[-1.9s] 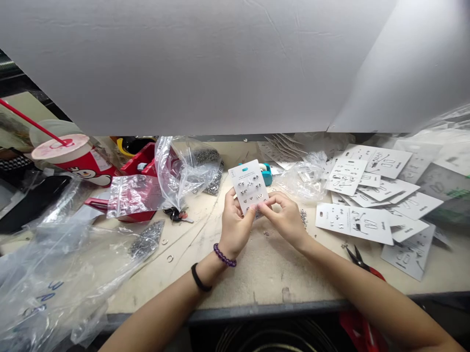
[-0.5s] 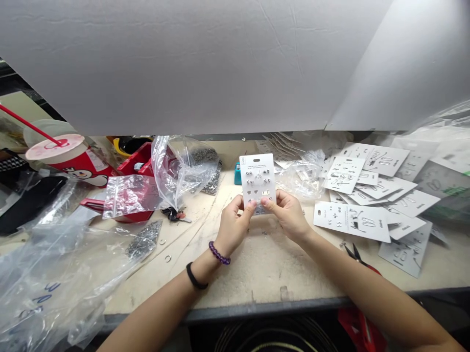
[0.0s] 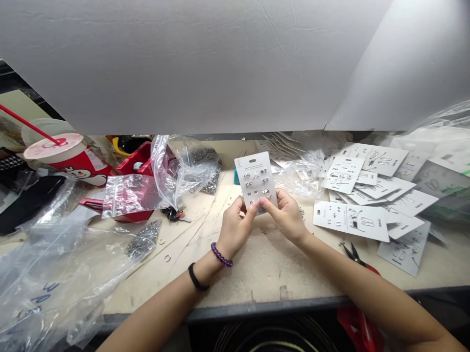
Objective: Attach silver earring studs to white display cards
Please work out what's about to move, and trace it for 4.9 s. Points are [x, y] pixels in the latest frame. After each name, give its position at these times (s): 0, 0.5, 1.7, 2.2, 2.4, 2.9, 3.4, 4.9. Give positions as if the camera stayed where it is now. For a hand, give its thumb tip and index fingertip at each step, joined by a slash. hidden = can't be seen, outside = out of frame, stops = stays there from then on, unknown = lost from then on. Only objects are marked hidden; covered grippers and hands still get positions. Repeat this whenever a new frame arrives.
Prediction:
white earring display card: [256, 181] [252, 183] [252, 185] [246, 179] [253, 186] [232, 170] [248, 182] [270, 225]
left hand: [258, 202]/[257, 203] [255, 198]/[254, 199] [256, 198]/[255, 195] [253, 195]/[250, 192] [257, 197]/[254, 195] [238, 187]/[236, 185] [244, 192]/[246, 192] [241, 159]/[240, 164]
right hand: [261, 199]/[263, 197] [305, 158]/[296, 158] unknown

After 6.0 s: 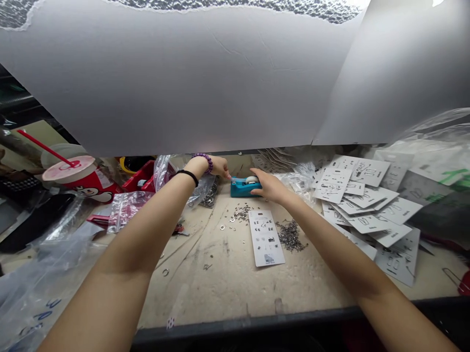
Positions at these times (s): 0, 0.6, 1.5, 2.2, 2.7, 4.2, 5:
white earring display card: [266, 237] [266, 237] [266, 237] [266, 238] [255, 236] stops
strip of clear tape: [234, 179] [234, 179] [260, 201] [261, 213] [261, 212] hidden hidden
left hand: [232, 180]/[226, 181] [231, 182]/[228, 184] [258, 199]/[262, 207] [258, 219]/[254, 213] [255, 214]/[260, 207] [263, 232]/[261, 208] [261, 229]/[263, 211]
right hand: [252, 192]/[248, 169] [252, 192]/[249, 170] [261, 200]/[261, 204] [269, 217]/[270, 221] [267, 217]/[269, 219] [265, 221]/[268, 226] [264, 224]/[267, 227]

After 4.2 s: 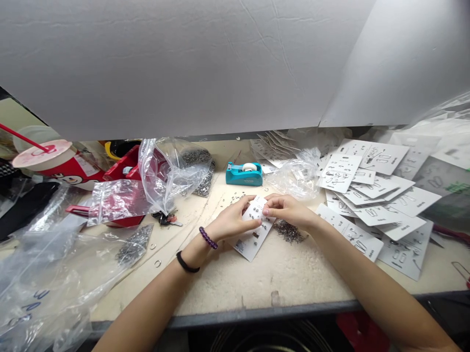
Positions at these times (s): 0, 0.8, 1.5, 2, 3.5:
white earring display card: [253, 228] [251, 229] [249, 229] [252, 230] [246, 201]
left hand: [259, 223]/[258, 197] [257, 220]/[261, 201] [256, 220]/[259, 202] [263, 219]/[262, 203] [246, 193]/[237, 182]
right hand: [262, 212]/[265, 217] [261, 214]/[265, 218] [260, 213]/[265, 214] [261, 218]/[258, 203] [256, 212]/[250, 205]

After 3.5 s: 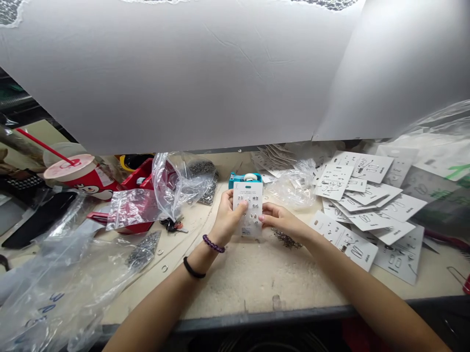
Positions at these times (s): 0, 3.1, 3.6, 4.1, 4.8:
white earring display card: [248, 208] [252, 262] [250, 253] stops
left hand: [248, 200]/[239, 191] [247, 229]/[267, 236] [237, 173]/[237, 175] [237, 178]/[234, 178] [227, 178]/[223, 178]
right hand: [257, 217]/[252, 211] [258, 301]/[245, 280] [250, 188]/[249, 163] stops

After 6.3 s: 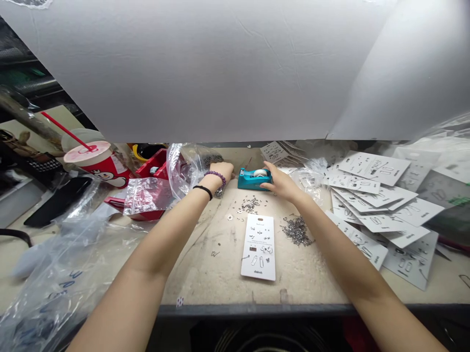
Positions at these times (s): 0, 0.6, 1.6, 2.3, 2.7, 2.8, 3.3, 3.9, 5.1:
white earring display card: [258, 246] [258, 246] [263, 218] [275, 204] [275, 223] [275, 225] [280, 241] [283, 249] [272, 251]
strip of clear tape: [236, 174] [263, 177] [290, 178] [305, 172] [290, 182] [289, 182] [280, 184] [278, 188] [271, 188]
left hand: [235, 176]/[232, 177] [254, 180]/[255, 182] [283, 209]/[293, 216] [261, 196]/[261, 190] [276, 222]/[274, 204] [276, 222]/[273, 207] [274, 220]/[275, 217] [275, 229]/[275, 230] [268, 229]/[267, 231]
right hand: [261, 185]/[261, 162] [269, 176]/[269, 180] [295, 195]/[297, 177] [303, 188]/[310, 174] [292, 196]/[293, 182] [291, 197]/[292, 183] [283, 203]/[283, 187] [280, 206]/[280, 190] [274, 212]/[273, 193]

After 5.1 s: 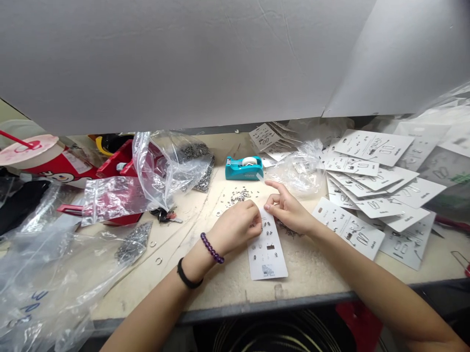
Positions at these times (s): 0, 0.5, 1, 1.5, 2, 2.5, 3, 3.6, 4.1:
white earring display card: [265, 244] [276, 199] [260, 185] [260, 184] [258, 187] [249, 182] stops
strip of clear tape: [261, 178] [306, 152] hidden hidden hidden hidden hidden hidden hidden
left hand: [259, 224]/[258, 226] [274, 215]/[268, 198] [269, 204]/[261, 185] [272, 206]/[262, 190] [264, 203]/[258, 195] [259, 196]/[251, 187] [263, 200]/[252, 193] [255, 195]/[251, 190] [262, 200]/[253, 189]
right hand: [265, 205]/[263, 183] [301, 173]/[308, 159] [271, 197]/[270, 199] [270, 198]/[270, 202] [268, 203]/[271, 209] [264, 202]/[279, 214] [260, 209]/[275, 220] [260, 205]/[269, 217] [263, 204]/[277, 217]

